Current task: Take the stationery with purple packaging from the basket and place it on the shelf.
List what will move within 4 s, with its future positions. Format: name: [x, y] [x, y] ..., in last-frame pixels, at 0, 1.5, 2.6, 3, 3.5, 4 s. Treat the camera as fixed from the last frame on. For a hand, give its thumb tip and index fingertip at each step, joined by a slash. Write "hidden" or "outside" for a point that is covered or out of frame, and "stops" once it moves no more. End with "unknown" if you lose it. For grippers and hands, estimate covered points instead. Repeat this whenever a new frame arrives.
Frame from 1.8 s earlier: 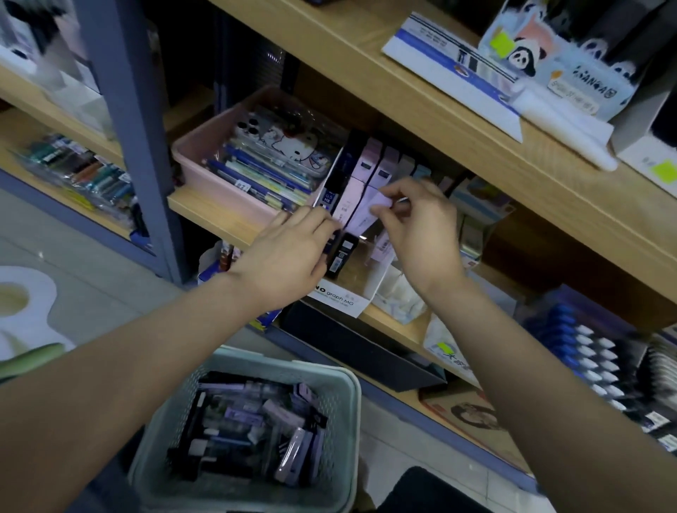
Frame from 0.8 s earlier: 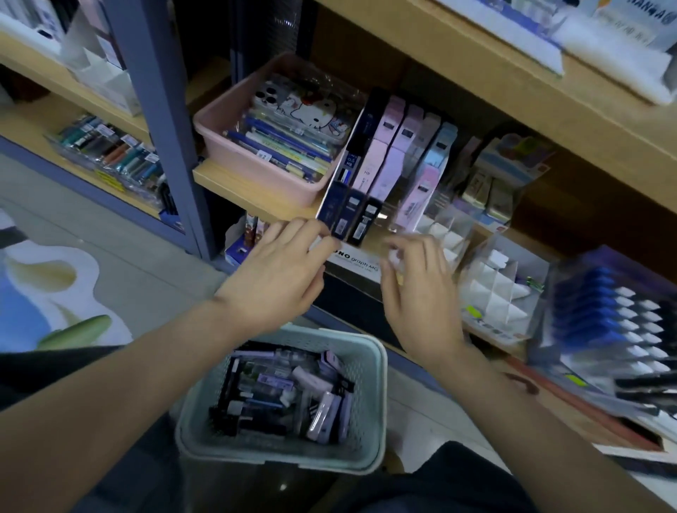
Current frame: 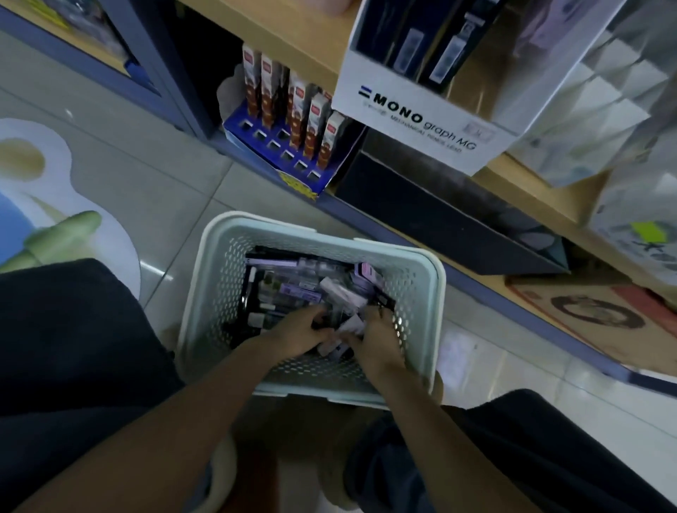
bunch of pastel and black lead cases: [323, 323] [321, 233] [348, 307] [389, 352] [521, 481] [564, 69]
clear pencil lead case: hidden hidden hidden hidden [653, 471] outside
black pencil lead case: hidden hidden [366, 317] [396, 352] [522, 488] [597, 44]
left hand: [337, 328]/[333, 309] [323, 242]/[318, 234] [361, 307]/[358, 305] [417, 341]/[414, 322] unknown
right hand: [345, 328]/[359, 306] [344, 274]/[343, 276] [339, 337]/[368, 332] [404, 410]/[435, 393] outside/[528, 496] outside

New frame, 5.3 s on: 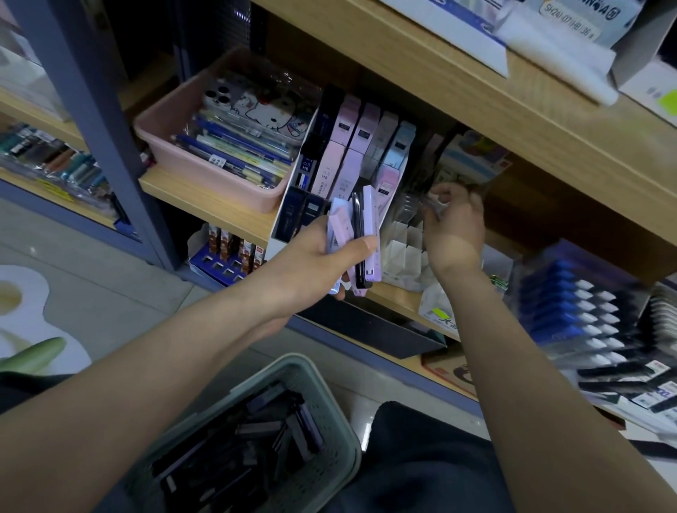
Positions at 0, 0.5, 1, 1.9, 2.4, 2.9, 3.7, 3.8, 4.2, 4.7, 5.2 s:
bunch of pastel and black lead cases: [353, 239] [349, 244] [289, 221] [297, 240] [303, 244] [301, 235] [274, 226] [275, 227] [279, 232] [257, 205] [260, 220]
purple pencil lead case: [371, 233] [375, 237] [390, 211] [377, 198] [374, 204] [382, 180] stops
black pencil lead case: [359, 239] [352, 245] [303, 218] [311, 236] [317, 238] [337, 229] [327, 229] stops
pink-purple pencil lead case: [345, 239] [340, 238] [282, 207] [293, 242] [301, 244] [306, 237] [279, 230] [280, 230] [285, 236] [283, 218] [360, 221]
left hand: [373, 231]/[378, 233] [369, 234]/[374, 235] [309, 201]/[312, 200] [319, 220]/[327, 225] [326, 225]/[334, 228] [318, 209]/[329, 218] [285, 194]/[290, 196] [288, 195]/[292, 197] [295, 200]/[299, 203] [291, 186]/[290, 208] [277, 194]/[277, 202]
right hand: [432, 204]/[436, 187] [363, 203]/[356, 206] [384, 208]/[391, 193] [396, 180]/[393, 178] [384, 188]/[390, 168] [352, 182]/[343, 192] [335, 224]/[338, 215] [333, 221]/[334, 210] [331, 217]/[338, 202] [299, 224]/[294, 222] [368, 199]/[363, 186]

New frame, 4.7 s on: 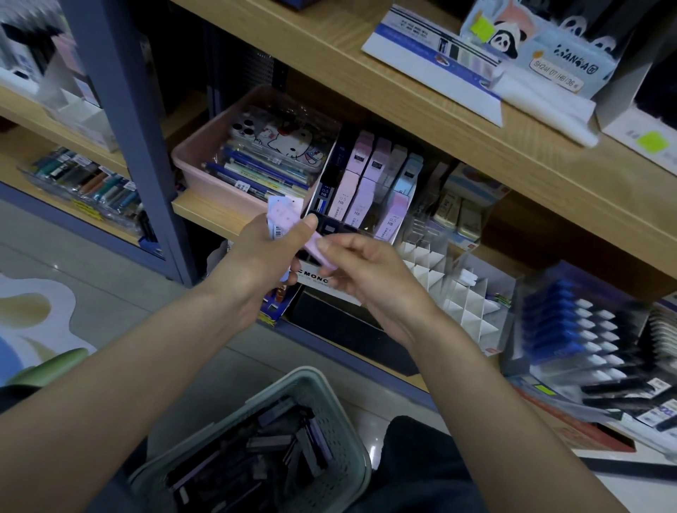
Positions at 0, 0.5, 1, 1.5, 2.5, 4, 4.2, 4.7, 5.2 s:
bunch of pastel and black lead cases: [284, 227] [285, 240] [291, 246] [314, 252] [320, 227] hidden hidden hidden hidden
pink-purple pencil lead case: [307, 239] [374, 242] [375, 257] [368, 262] hidden hidden hidden hidden hidden
pale blue-lilac pencil lead case: hidden [282, 238] [288, 246] [312, 254] [375, 250] hidden hidden [377, 253] [377, 253]
pale pink pencil lead case: hidden hidden hidden [326, 240] [320, 226] [337, 265] [353, 254] [382, 257] [371, 263]
left hand: [314, 211]/[311, 230] [300, 218]/[300, 224] [301, 228]/[302, 229] [331, 244]/[323, 241] [318, 229]/[326, 231] [352, 249]/[343, 235] [361, 252]/[362, 244] [332, 291]/[337, 266] [327, 300]/[338, 264]
right hand: [320, 244]/[315, 242] [381, 222]/[376, 211] [374, 246]/[375, 241] [369, 217]/[364, 222] [369, 231]/[377, 221] [346, 276]/[342, 223] [347, 266]/[351, 234] [400, 246]/[394, 237] [380, 253]/[376, 246]

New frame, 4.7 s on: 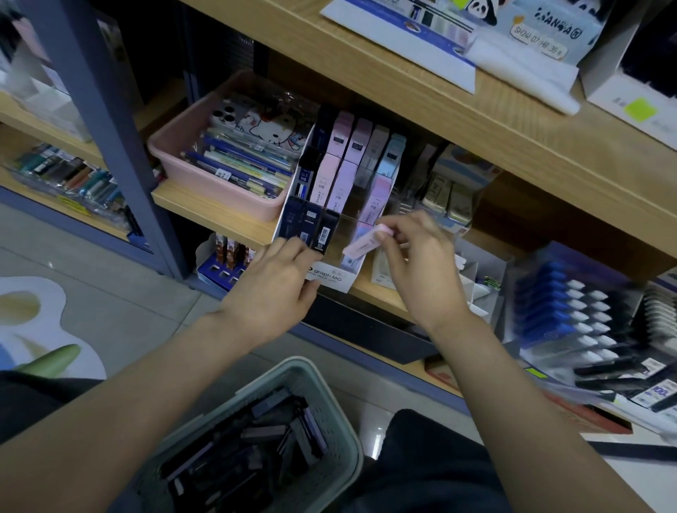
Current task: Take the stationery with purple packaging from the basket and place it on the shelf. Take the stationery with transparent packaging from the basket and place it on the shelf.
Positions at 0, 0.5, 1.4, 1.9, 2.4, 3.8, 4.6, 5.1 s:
pale green plastic basket: [249, 442] [249, 442] [249, 442] [246, 479] [248, 423] [250, 414] stops
bunch of pink and clear lead cases: hidden hidden hidden [257, 430] [262, 406] [188, 404] [196, 419] [196, 412]
clear pencil lead case: hidden hidden hidden hidden hidden hidden [244, 405] [209, 408]
left hand: [315, 279]/[320, 253] [309, 287]/[322, 251] [191, 431]/[194, 428] [216, 407]/[213, 412] [235, 348]/[233, 352] [203, 389]/[214, 386] [212, 402]/[229, 404] [209, 401]/[220, 405]
right hand: [382, 229]/[376, 220] [362, 238]/[358, 231] [322, 390]/[305, 357] [264, 432]/[260, 405] [267, 410]/[271, 398] [269, 440]/[258, 408] [241, 389]/[236, 401] [221, 371]/[218, 374]

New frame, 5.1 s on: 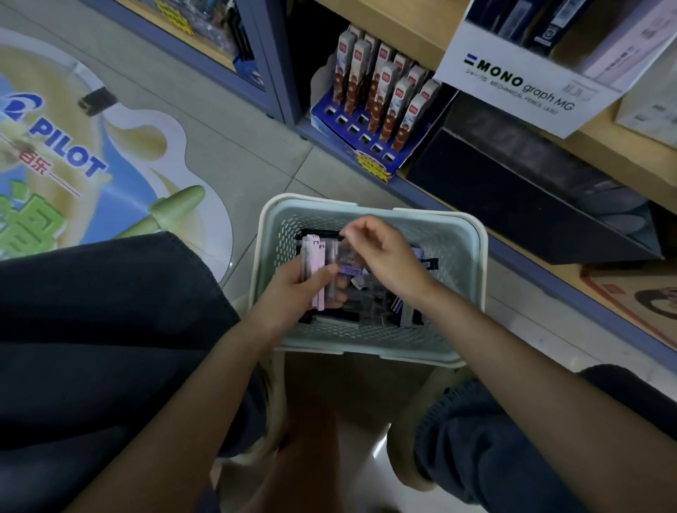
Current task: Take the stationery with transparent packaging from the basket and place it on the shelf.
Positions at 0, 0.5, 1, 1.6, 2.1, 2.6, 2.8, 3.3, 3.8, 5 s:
bunch of pink and clear lead cases: [318, 271] [311, 268] [306, 271] [327, 275] [365, 251] [650, 133] outside outside outside outside
clear pencil lead case: hidden hidden hidden hidden [443, 214] outside outside outside hidden hidden
clear lead case with barcode label: hidden hidden hidden [355, 276] [396, 275] outside outside outside outside outside
clear pencil lead case: [331, 270] [323, 267] [317, 270] [344, 259] [378, 244] outside outside outside outside outside
left hand: [332, 263]/[342, 269] [323, 261]/[334, 264] [317, 262]/[326, 263] [346, 268]/[356, 279] [397, 259]/[398, 242] outside outside outside outside outside
right hand: [345, 232]/[340, 236] [354, 316]/[353, 280] [364, 296]/[356, 283] [351, 248]/[355, 255] [416, 204]/[425, 205] outside outside outside outside outside

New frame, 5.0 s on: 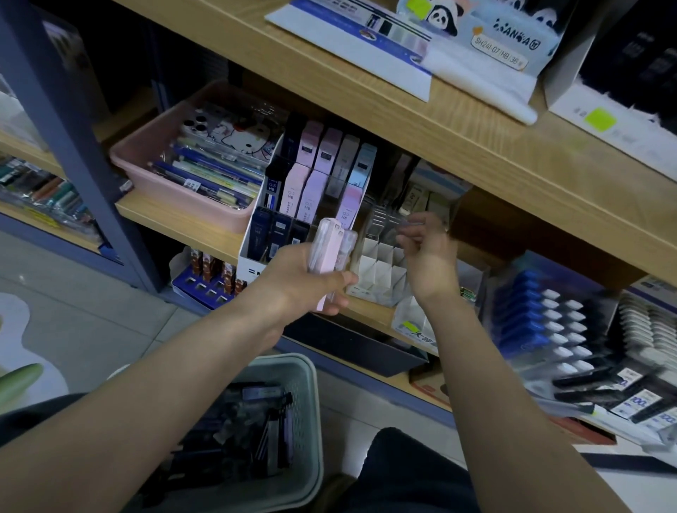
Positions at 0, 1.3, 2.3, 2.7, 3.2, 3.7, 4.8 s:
bunch of pink and clear lead cases: [330, 259] [333, 256] [331, 260] [296, 250] [247, 232] [241, 229] [259, 227]
clear pencil lead case: [346, 252] [408, 228] hidden hidden hidden hidden hidden
pale pink pencil lead case: hidden hidden [338, 263] [354, 242] [328, 244] [324, 262] [322, 259]
pale pink pencil lead case: hidden hidden hidden [298, 255] [251, 237] [244, 232] [328, 265]
left hand: [354, 272]/[352, 257] [351, 246]/[344, 246] [349, 243]/[355, 253] [309, 236]/[327, 250] [253, 218]/[270, 223] [250, 211]/[264, 215] [272, 221]/[270, 229]
right hand: [408, 235]/[403, 220] [413, 219]/[413, 213] [343, 232]/[329, 258] [362, 211]/[350, 226] [332, 211]/[320, 204] [328, 254]/[329, 242] [330, 253]/[328, 249]

